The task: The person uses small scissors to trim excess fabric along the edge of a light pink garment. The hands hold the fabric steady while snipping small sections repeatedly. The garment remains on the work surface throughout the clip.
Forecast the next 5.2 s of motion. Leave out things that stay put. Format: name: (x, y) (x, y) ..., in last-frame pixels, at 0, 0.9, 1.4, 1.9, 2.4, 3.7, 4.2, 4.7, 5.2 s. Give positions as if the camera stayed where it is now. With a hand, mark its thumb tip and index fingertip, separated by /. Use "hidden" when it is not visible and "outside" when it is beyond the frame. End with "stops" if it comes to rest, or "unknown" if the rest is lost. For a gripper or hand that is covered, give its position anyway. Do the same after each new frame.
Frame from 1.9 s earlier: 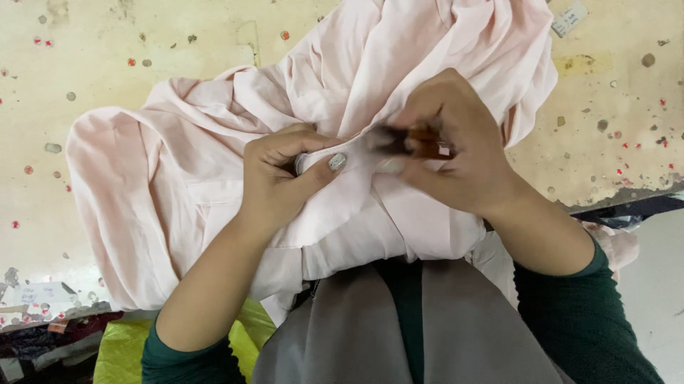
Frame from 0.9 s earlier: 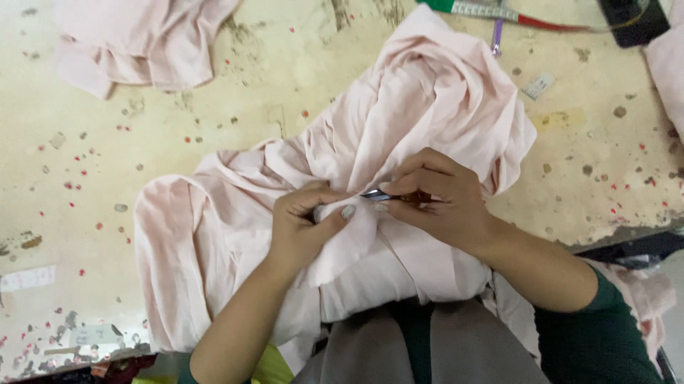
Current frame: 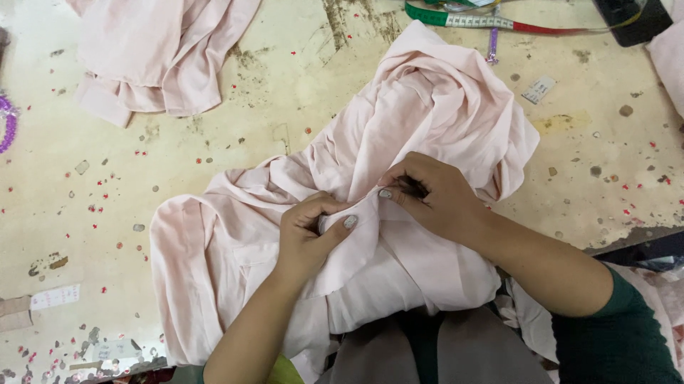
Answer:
small thread snips with orange handle: (413, 188) (410, 187) (409, 187) (405, 192) (400, 207) (392, 221) (391, 221) (390, 223) (395, 216)
left hand: (355, 218)/(354, 210) (355, 218)/(354, 210) (355, 217)/(354, 209) (358, 220)/(355, 209) (368, 229)/(360, 210) (360, 222)/(356, 209) (358, 223)/(356, 210) (359, 225)/(355, 210) (358, 231)/(350, 210)
right hand: (382, 190)/(384, 185) (382, 189)/(384, 184) (382, 188)/(383, 184) (386, 188)/(378, 180) (374, 207)/(370, 194) (380, 221)/(389, 229) (376, 221)/(383, 229) (377, 221)/(383, 225) (385, 217)/(389, 226)

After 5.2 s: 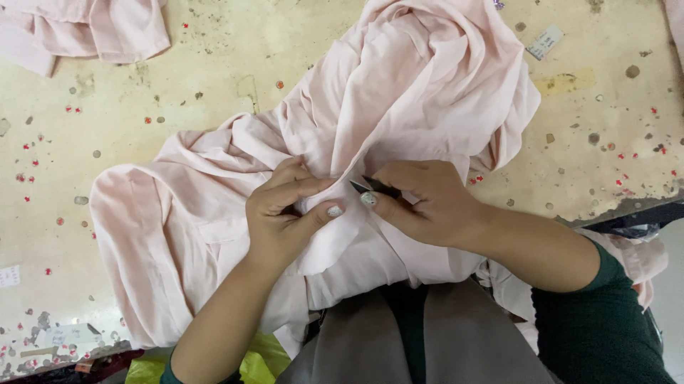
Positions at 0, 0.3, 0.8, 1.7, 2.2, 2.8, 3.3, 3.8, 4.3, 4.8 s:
small thread snips with orange handle: (385, 190) (390, 185) (399, 204) (400, 194) (388, 186) (404, 165) (395, 190) (397, 194) (406, 188) (396, 195)
left hand: (342, 207)/(333, 182) (348, 214)/(335, 185) (362, 215)/(347, 189) (353, 218)/(342, 186) (366, 222)/(353, 196) (360, 218)/(347, 195) (343, 194)/(341, 208) (329, 203)/(343, 210) (339, 211)/(335, 202) (342, 202)/(338, 190)
right hand: (373, 191)/(378, 201) (379, 186)/(375, 187) (372, 187)/(364, 185) (359, 197)/(354, 166) (351, 192)/(361, 188) (367, 161)/(365, 176) (359, 193)/(361, 190) (358, 193)/(360, 192) (365, 182)/(365, 182) (377, 192)/(374, 197)

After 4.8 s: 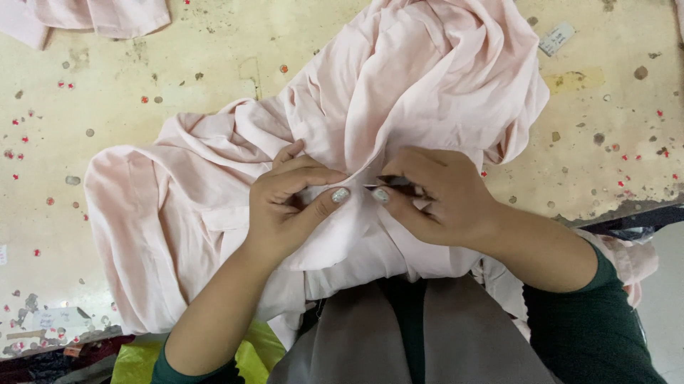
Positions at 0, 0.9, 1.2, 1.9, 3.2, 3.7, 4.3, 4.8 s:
small thread snips with orange handle: (404, 188) (395, 190) (396, 188) (456, 149) (415, 160) (392, 179) (443, 156) (416, 179)
left hand: (348, 193)/(345, 181) (348, 194)/(346, 181) (349, 193)/(348, 180) (347, 197)/(345, 189) (336, 182)/(343, 176) (340, 188)/(342, 181) (335, 185)/(340, 182) (339, 197)/(346, 184)
right hand: (385, 184)/(381, 189) (376, 185)/(379, 187) (375, 184)/(379, 188) (460, 110)/(449, 126) (414, 170)/(408, 145) (376, 186)/(387, 170) (415, 164)/(419, 134) (370, 175)/(366, 178)

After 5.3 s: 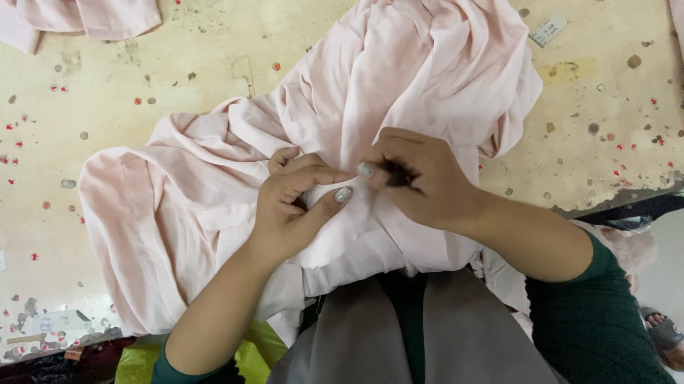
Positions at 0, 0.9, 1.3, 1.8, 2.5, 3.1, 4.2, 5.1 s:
small thread snips with orange handle: (397, 174) (432, 132) (421, 140) (430, 130) (383, 189) (383, 178) (384, 186) (409, 151)
left hand: (347, 193)/(350, 181) (339, 188)/(345, 174) (344, 193)/(349, 175) (340, 188)/(343, 173) (338, 187)/(340, 173) (340, 189)/(341, 176) (339, 190)/(341, 176) (331, 178)/(339, 165)
right hand: (359, 164)/(369, 177) (404, 140)/(401, 140) (379, 133)/(376, 144) (394, 138)/(384, 112) (370, 196)/(377, 191) (367, 187)/(367, 185) (367, 194)/(377, 193) (408, 155)/(400, 137)

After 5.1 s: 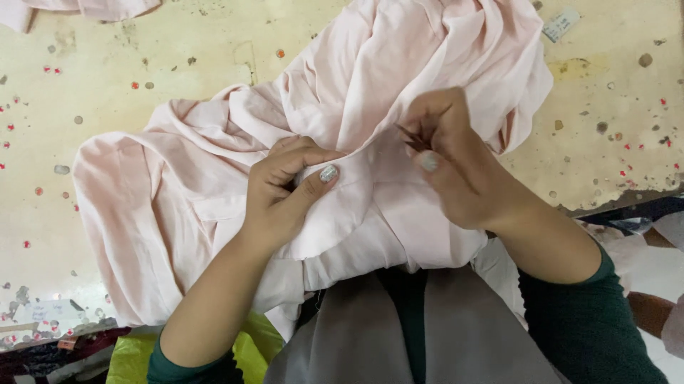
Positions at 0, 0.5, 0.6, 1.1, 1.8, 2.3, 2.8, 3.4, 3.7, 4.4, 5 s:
small thread snips with orange handle: (421, 143) (393, 163) (391, 164) (393, 163) (433, 171) (405, 191) (423, 155) (426, 163) (436, 149) (398, 180) (390, 185)
left hand: (337, 169)/(345, 157) (338, 174)/(345, 159) (340, 176)/(347, 161) (342, 178)/(347, 168) (361, 211)/(353, 180) (365, 215)/(354, 189) (363, 213)/(353, 186) (351, 187)/(352, 175) (348, 184)/(353, 171) (353, 197)/(341, 174) (355, 197)/(345, 176)
right hand: (421, 148)/(412, 129) (378, 170)/(388, 153) (376, 170)/(383, 154) (377, 169)/(381, 153) (376, 177)/(377, 159) (357, 185)/(363, 179) (382, 152)/(382, 155) (386, 187)/(380, 153) (399, 140)/(377, 136) (375, 189)/(394, 193) (374, 190)/(389, 193)

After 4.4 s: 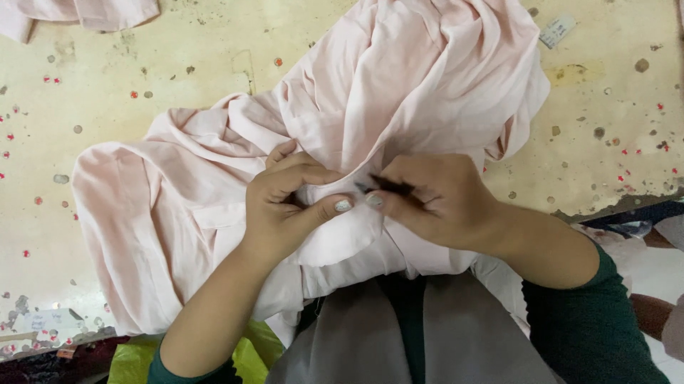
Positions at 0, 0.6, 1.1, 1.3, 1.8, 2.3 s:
small thread snips with orange handle: (395, 188) (387, 192) (389, 190) (390, 187) (406, 198) (445, 136)
left hand: (350, 204)/(339, 181) (353, 204)/(343, 183) (355, 204)/(346, 184) (353, 204)/(343, 183) (365, 203)/(352, 181) (362, 209)/(350, 183)
right hand: (372, 197)/(392, 200) (371, 197)/(387, 200) (372, 196)/(385, 197) (373, 193)/(392, 201) (371, 178)/(370, 179) (421, 126)/(425, 123)

